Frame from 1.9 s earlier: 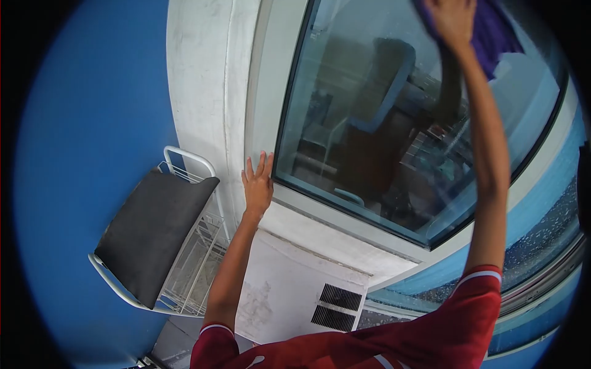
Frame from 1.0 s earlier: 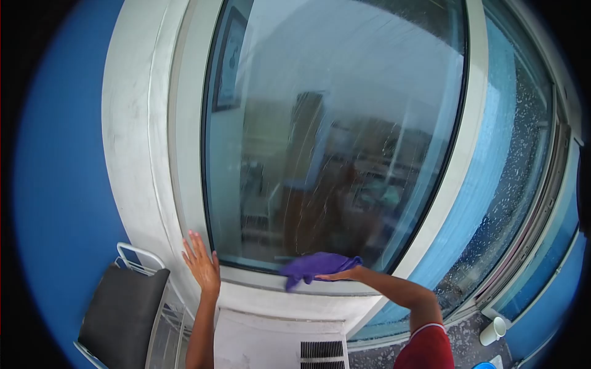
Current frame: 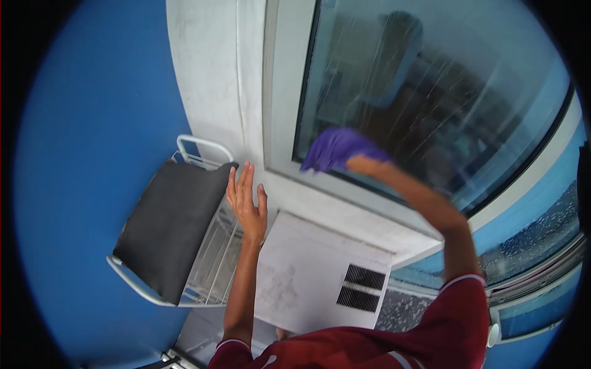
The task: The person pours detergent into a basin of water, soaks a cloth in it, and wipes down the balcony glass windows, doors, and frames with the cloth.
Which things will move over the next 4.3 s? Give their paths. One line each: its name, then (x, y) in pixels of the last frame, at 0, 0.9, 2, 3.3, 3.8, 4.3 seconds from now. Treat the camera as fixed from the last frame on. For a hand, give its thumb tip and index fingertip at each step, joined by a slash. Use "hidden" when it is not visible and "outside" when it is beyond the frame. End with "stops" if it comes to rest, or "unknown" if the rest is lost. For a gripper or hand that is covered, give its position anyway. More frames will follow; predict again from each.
purple cloth: (340, 149) (438, 232) (453, 244) outside outside outside
round gray stool: hidden hidden hidden (466, 354) (442, 356) (400, 330)
left hand: (261, 184)/(252, 165) (269, 290)/(274, 281) (328, 314)/(334, 309) (455, 339)/(457, 330) (435, 353)/(430, 351) (383, 336)/(374, 327)
right hand: (335, 137)/(331, 135) (433, 223)/(435, 220) (451, 249)/(450, 239) outside outside outside

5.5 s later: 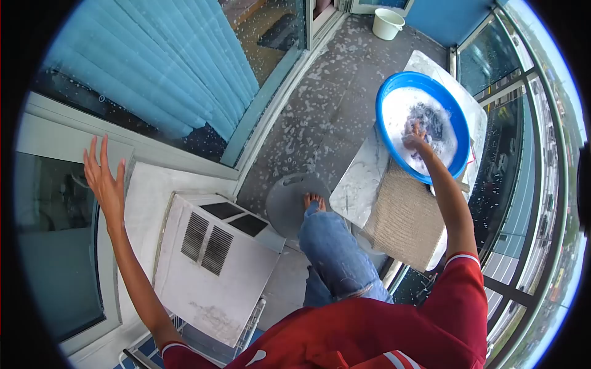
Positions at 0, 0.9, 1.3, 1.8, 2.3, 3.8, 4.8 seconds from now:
purple cloth: (421, 125) (414, 149) outside hidden hidden hidden hidden
left hand: (118, 157)/(106, 134) (256, 83)/(252, 80) outside unknown
right hand: (399, 138)/(407, 116) (424, 141)/(421, 143) outside unknown

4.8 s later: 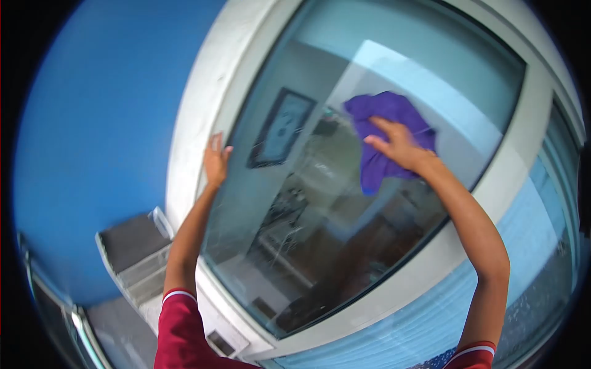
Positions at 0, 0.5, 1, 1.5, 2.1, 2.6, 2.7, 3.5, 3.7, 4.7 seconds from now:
purple cloth: (388, 137) (503, 76) (307, 38) (437, 47) (494, 76) (372, 0) outside (233, 156) (236, 221) (334, 192)
left hand: (229, 150)/(221, 135) (233, 127)/(233, 113) (232, 128)/(231, 114) (233, 128)/(229, 114) (234, 128)/(230, 114) (233, 128)/(229, 114) (233, 128)/(230, 114) (213, 179)/(200, 164) (198, 279)/(194, 261) outside
right hand: (382, 129)/(382, 102) (481, 40)/(507, 54) (282, 48)/(287, 29) (397, 34)/(408, 26) (479, 61)/(487, 58) outside outside (223, 155)/(222, 141) (229, 211)/(227, 205) (328, 216)/(331, 213)

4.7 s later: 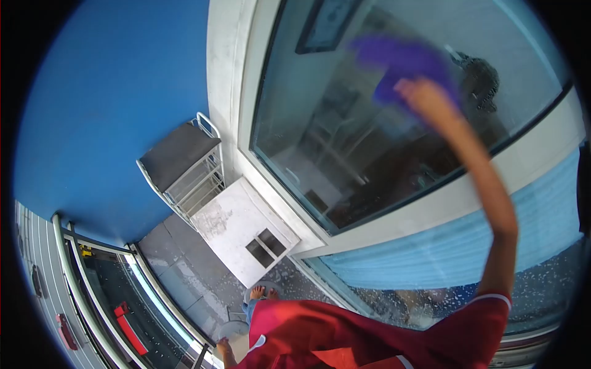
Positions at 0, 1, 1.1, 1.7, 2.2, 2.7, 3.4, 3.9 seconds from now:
purple cloth: (411, 72) hidden hidden (333, 141) (398, 17) (252, 157) (331, 169) (281, 113)
left hand: (225, 335)/(225, 332) (216, 326)/(217, 324) (218, 326)/(219, 325) (222, 352)/(222, 351) (224, 329)/(224, 327) outside (239, 353)/(239, 353) (240, 355)/(239, 353)

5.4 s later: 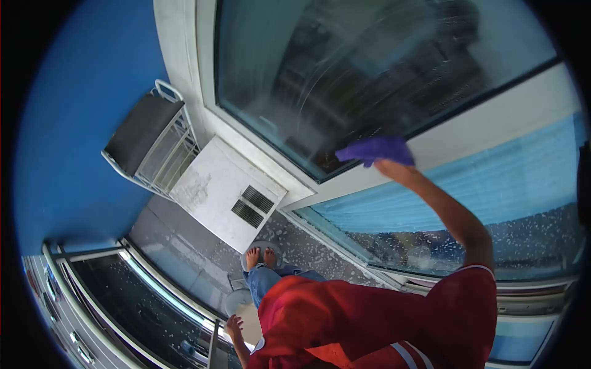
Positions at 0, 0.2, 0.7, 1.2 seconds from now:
purple cloth: (379, 151) hidden (412, 165) (395, 197)
left hand: (234, 316)/(233, 313) (226, 291)/(226, 288) (226, 234)/(224, 226) (415, 177)/(410, 165)
right hand: (378, 155)/(377, 145) (530, 51)/(531, 50) (400, 155)/(411, 146) (427, 182)/(433, 171)

